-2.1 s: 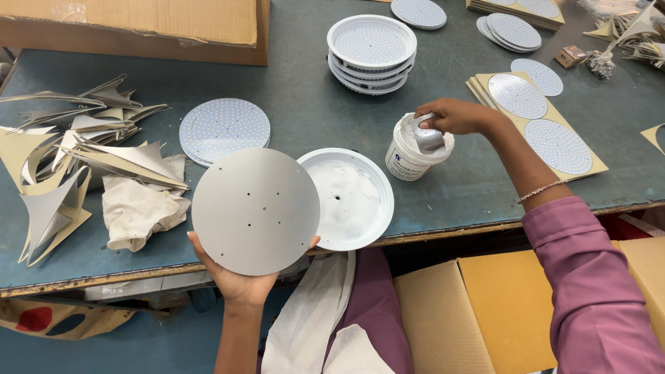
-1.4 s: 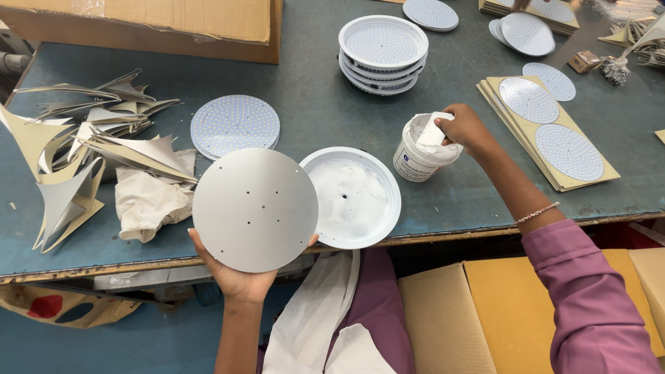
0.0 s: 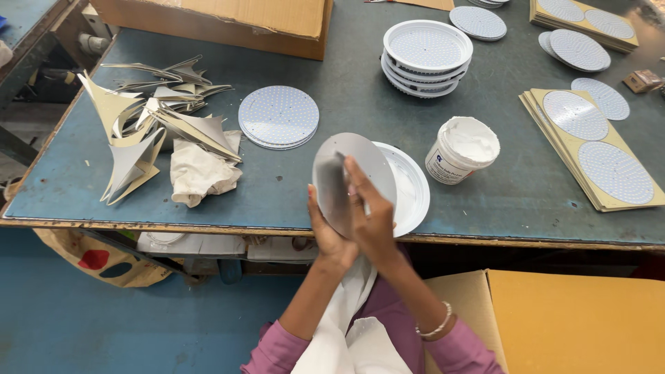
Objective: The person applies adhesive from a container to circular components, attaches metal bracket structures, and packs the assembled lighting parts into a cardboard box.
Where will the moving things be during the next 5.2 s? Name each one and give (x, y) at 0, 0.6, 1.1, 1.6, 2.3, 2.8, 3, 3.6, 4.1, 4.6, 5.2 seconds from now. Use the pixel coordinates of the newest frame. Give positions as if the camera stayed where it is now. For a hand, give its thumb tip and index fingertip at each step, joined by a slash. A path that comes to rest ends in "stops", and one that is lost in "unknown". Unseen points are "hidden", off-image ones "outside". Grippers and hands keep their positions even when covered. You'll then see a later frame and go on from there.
round aluminium LED plate: (353, 185) (338, 193) (359, 198) (369, 207) (377, 215) (379, 217) (378, 218) (380, 219) (378, 214) (379, 222) (377, 232)
flat metal scraper: (342, 172) (329, 201) (360, 216) (384, 201) (395, 181) (389, 182) (385, 200) (397, 195) (387, 229) (377, 252) (406, 283)
left hand: (308, 190)/(343, 173) (326, 224)/(327, 207) (328, 215)/(345, 192) (334, 218)/(354, 190) (339, 220)/(367, 210) (344, 215)/(377, 210) (347, 213)/(380, 211) (354, 217)/(386, 215) (348, 207)/(380, 217) (333, 195)/(380, 197) (329, 200)/(379, 200)
right hand: (352, 190)/(349, 161) (331, 232)/(334, 213) (359, 242)/(357, 224) (401, 227)/(405, 199) (406, 190)/(402, 172) (398, 192)/(393, 176) (396, 211)/(385, 190) (399, 199)/(396, 184) (394, 233)/(387, 216) (383, 251)/(365, 231) (411, 283)/(393, 269)

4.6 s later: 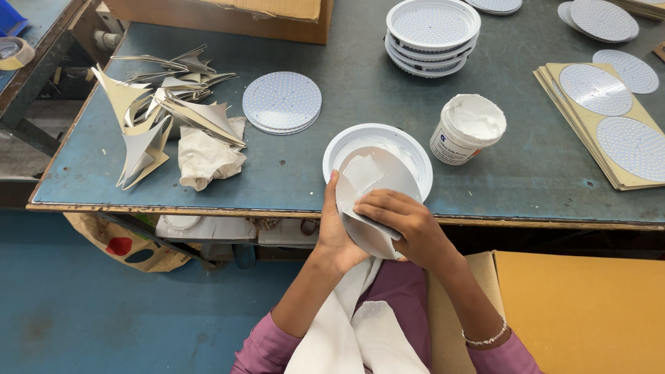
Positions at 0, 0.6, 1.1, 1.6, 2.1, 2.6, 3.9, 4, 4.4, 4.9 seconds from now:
round aluminium LED plate: (376, 201) (375, 211) (377, 217) (372, 217) (373, 223) (339, 188) (358, 199) (359, 199) (355, 197) (360, 204)
flat metal scraper: (372, 229) (403, 260) (398, 191) (402, 198) (399, 206) (418, 200) (397, 190) (391, 192) (378, 226) (423, 179)
left hand: (328, 175)/(378, 176) (326, 180)/(377, 179) (327, 186)/(374, 188) (324, 186)/(372, 188) (321, 190)/(370, 193) (288, 178)/(331, 164) (314, 193)/(353, 179) (315, 196)/(351, 180) (310, 199)/(347, 179) (305, 190)/(348, 175)
right hand: (380, 228)/(359, 208) (409, 260)/(389, 246) (410, 197)/(387, 180) (406, 201)/(390, 185) (404, 211)/(386, 193) (417, 208)/(407, 193) (404, 197)/(397, 183) (399, 199)/(390, 184) (393, 244)/(380, 217) (424, 185)/(418, 171)

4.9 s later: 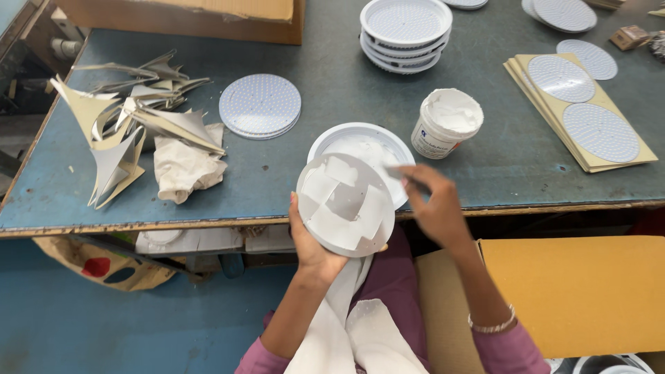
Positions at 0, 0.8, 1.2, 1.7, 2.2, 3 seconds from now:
round aluminium LED plate: (345, 205) (329, 197) (309, 185) (307, 185) (323, 207) (269, 209)
flat metal scraper: (405, 177) (453, 113) (447, 107) (449, 93) (327, 173) (274, 176)
left hand: (289, 194)/(331, 177) (267, 187)/(310, 174) (253, 182)/(286, 164) (251, 175)/(282, 163) (270, 184)/(295, 178) (212, 190)/(241, 180)
right hand: (407, 182)/(400, 168) (456, 121)/(442, 97) (441, 116)/(445, 92) (445, 96)/(451, 83) (361, 182)/(330, 169) (313, 176)/(285, 168)

